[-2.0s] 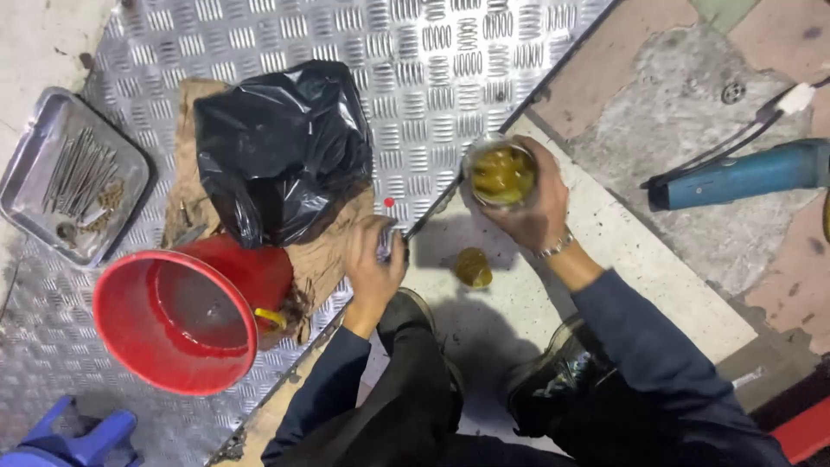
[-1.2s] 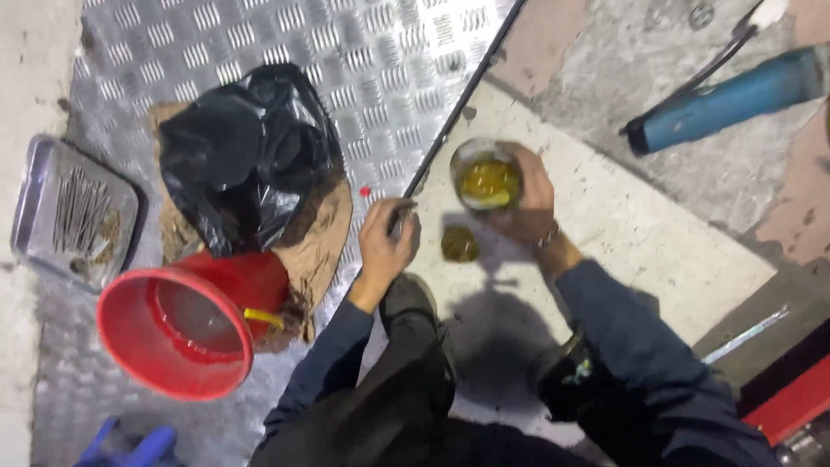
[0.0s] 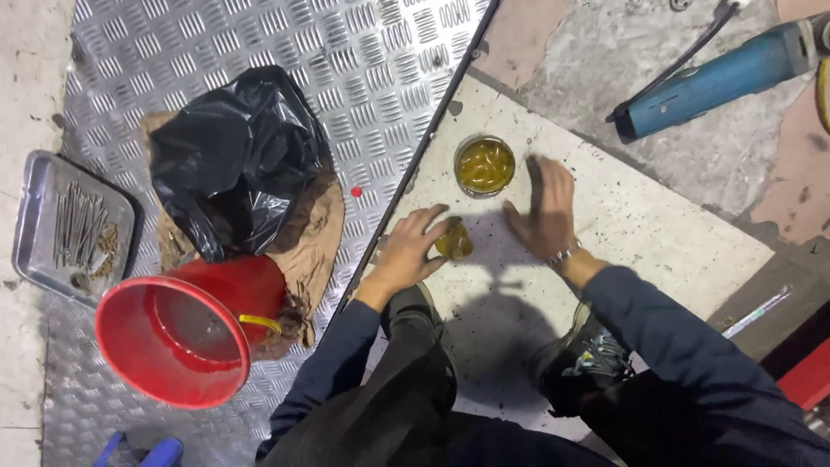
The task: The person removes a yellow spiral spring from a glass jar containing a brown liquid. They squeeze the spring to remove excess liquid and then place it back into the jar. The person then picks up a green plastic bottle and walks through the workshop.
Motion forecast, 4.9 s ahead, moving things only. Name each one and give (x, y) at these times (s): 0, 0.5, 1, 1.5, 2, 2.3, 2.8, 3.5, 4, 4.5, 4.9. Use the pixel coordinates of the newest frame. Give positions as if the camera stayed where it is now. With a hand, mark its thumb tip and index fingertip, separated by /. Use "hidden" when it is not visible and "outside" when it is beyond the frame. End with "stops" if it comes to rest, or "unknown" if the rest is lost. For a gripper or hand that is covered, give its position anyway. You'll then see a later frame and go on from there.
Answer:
yellow accordion squeeze bottle: (453, 240) (456, 223) (465, 216) (480, 202) (486, 193) (485, 194) (488, 201) (494, 204) (494, 204) (492, 200) (489, 208)
left hand: (441, 261)/(453, 227) (464, 236)/(450, 205) (433, 203)/(455, 197) (454, 179)/(475, 185) (458, 166)/(479, 179) (458, 162)/(477, 176) (462, 166)/(481, 184) (473, 168)/(486, 189) (474, 166)/(483, 189) (473, 165)/(482, 189) (471, 174)/(479, 199)
right hand: (505, 198)/(525, 157) (458, 264)/(477, 197) (493, 221)/(487, 193) (515, 179)/(493, 191) (520, 178)/(502, 186) (519, 180)/(500, 191) (524, 186)/(500, 200) (528, 183)/(501, 208) (527, 184)/(501, 211) (522, 171)/(495, 202) (517, 184)/(500, 205)

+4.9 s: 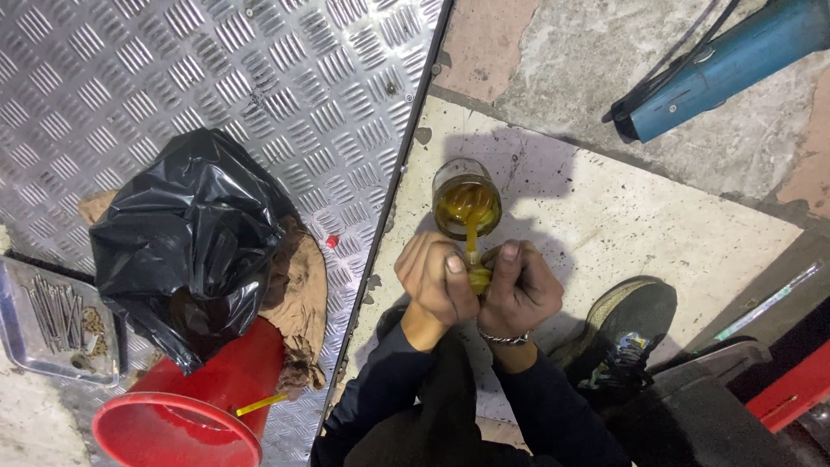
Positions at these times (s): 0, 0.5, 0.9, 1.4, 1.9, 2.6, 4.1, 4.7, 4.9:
glass jar of yellow-brown grease: (466, 198) (466, 198) (462, 200) (470, 201) (447, 200) (413, 237) (443, 209) stops
yellow accordion squeeze bottle: (477, 276) (445, 279) (405, 289) (417, 303) hidden hidden (386, 276) (457, 293) (440, 290)
left hand: (449, 257)/(464, 271) (407, 247)/(432, 267) (359, 259)/(388, 276) (419, 269)/(419, 213) (423, 270)/(427, 220) (328, 280)/(293, 266) (345, 267)/(378, 241) (459, 316)/(433, 285) (432, 310)/(420, 281)
right hand: (505, 245)/(489, 263) (495, 233)/(515, 184) (431, 218)/(481, 171) (438, 222)/(495, 171) (438, 223)/(462, 169) (411, 259)/(417, 205) (450, 246)/(482, 193) (492, 285)/(470, 260) (452, 290)/(450, 265)

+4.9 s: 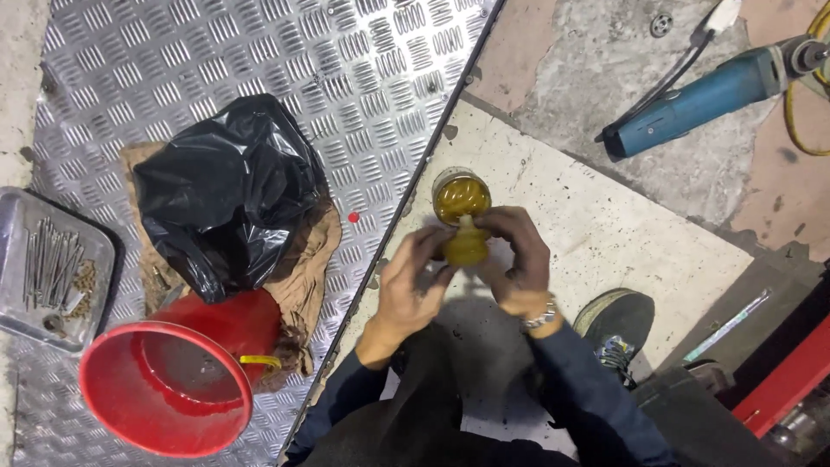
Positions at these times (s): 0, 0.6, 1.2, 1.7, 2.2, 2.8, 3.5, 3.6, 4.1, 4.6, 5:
yellow accordion squeeze bottle: (466, 244) (463, 252) (464, 244) (464, 238) (462, 237) (468, 224) (465, 228) (465, 228) (473, 222) stops
left hand: (455, 265)/(450, 234) (447, 274)/(443, 241) (453, 258)/(455, 229) (455, 246)/(451, 225) (453, 243)/(450, 225) (461, 239)/(460, 204) (457, 231)/(459, 215) (458, 228)/(460, 215) (472, 244)/(452, 210) (469, 244)/(454, 228) (468, 227)/(459, 215)
right hand: (476, 245)/(478, 222) (468, 261)/(470, 227) (473, 249)/(471, 228) (472, 236)/(466, 218) (471, 237)/(468, 224) (470, 236)/(480, 206) (465, 238)/(464, 218) (465, 239)/(467, 221) (490, 225)/(494, 213) (483, 227)/(485, 220) (493, 224)/(492, 223)

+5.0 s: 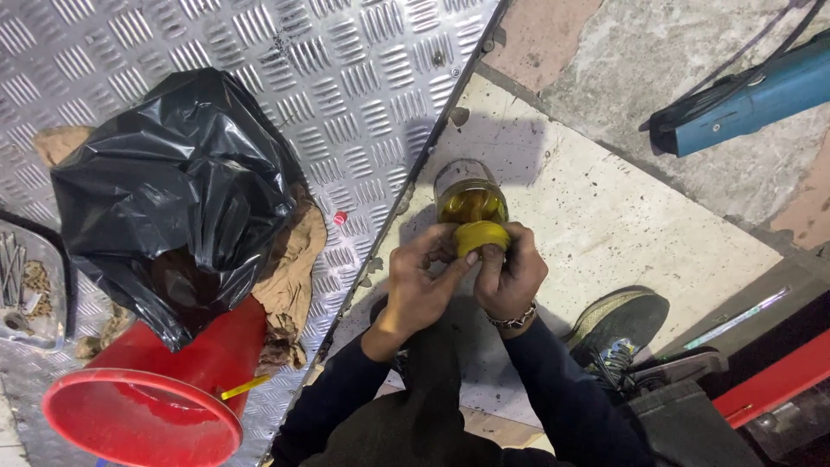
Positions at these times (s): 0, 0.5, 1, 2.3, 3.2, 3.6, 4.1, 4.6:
yellow accordion squeeze bottle: (481, 237) (480, 251) (463, 261) (512, 307) (498, 261) (492, 255) (495, 253) (498, 262)
left hand: (475, 252)/(464, 237) (463, 259)/(465, 229) (434, 267)/(448, 232) (511, 317)/(496, 290) (492, 277)/(487, 255) (484, 262)/(478, 251) (489, 262)/(474, 252) (482, 277)/(479, 245)
right hand: (503, 239)/(501, 234) (496, 256)/(502, 236) (473, 279)/(485, 242) (570, 277)/(523, 292) (535, 224)/(504, 252) (535, 218)/(501, 245) (549, 213)/(513, 244) (537, 234)/(527, 254)

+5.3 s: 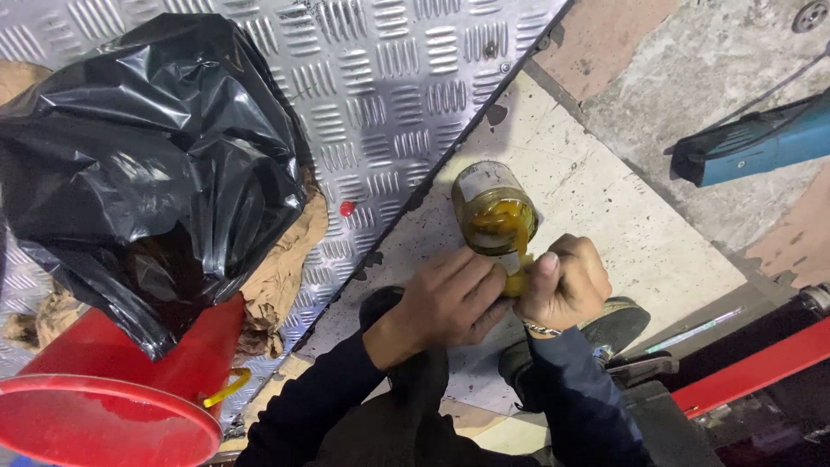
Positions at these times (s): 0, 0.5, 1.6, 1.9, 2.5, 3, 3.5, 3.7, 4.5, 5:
glass jar of yellow-brown grease: (493, 208) (493, 208) (494, 216) (492, 221) (496, 220) (509, 241) stops
yellow accordion squeeze bottle: (516, 283) (514, 290) (462, 279) (437, 287) (460, 306) (472, 284) (513, 311) (526, 327) (519, 348) (501, 352)
left hand: (512, 299)/(502, 280) (515, 306)/(492, 302) (453, 288)/(447, 268) (429, 296)/(424, 280) (446, 305)/(449, 285) (467, 294)/(451, 298) (496, 344)/(490, 341) (495, 356)/(494, 336) (505, 371)/(510, 365) (454, 397)/(444, 377)
right hand: (550, 259)/(533, 274) (558, 259)/(532, 287) (464, 242)/(516, 180) (467, 232)/(522, 185) (464, 229)/(519, 185) (455, 329)/(489, 253) (520, 333)/(503, 273) (520, 347)/(510, 277) (526, 364)/(502, 292) (530, 355)/(519, 290)

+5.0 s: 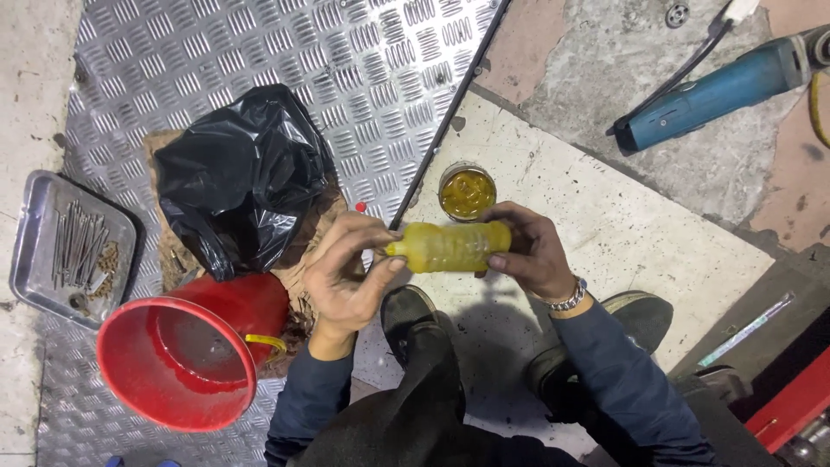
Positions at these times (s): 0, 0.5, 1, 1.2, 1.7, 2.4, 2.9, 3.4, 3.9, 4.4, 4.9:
yellow accordion squeeze bottle: (451, 246) (421, 236) (430, 219) (404, 228) (365, 228) (371, 215) (369, 225) (371, 234) (385, 231) (435, 200) (447, 167)
left hand: (402, 254)/(393, 239) (344, 235)/(331, 224) (337, 248)/(344, 147) (394, 227)/(397, 183) (337, 213)/(340, 195) (345, 191)/(352, 184) (350, 211)/(350, 192) (358, 223)/(362, 201) (379, 221)/(386, 201) (433, 225)/(411, 183) (457, 243)/(455, 239)
right hand: (487, 264)/(477, 222) (499, 247)/(483, 221) (477, 246)/(488, 186) (452, 253)/(477, 201) (425, 268)/(452, 219) (435, 249)/(431, 242) (433, 255)/(433, 234) (422, 284)/(432, 262) (422, 278)/(428, 256) (456, 266)/(494, 243) (460, 232)/(507, 211)

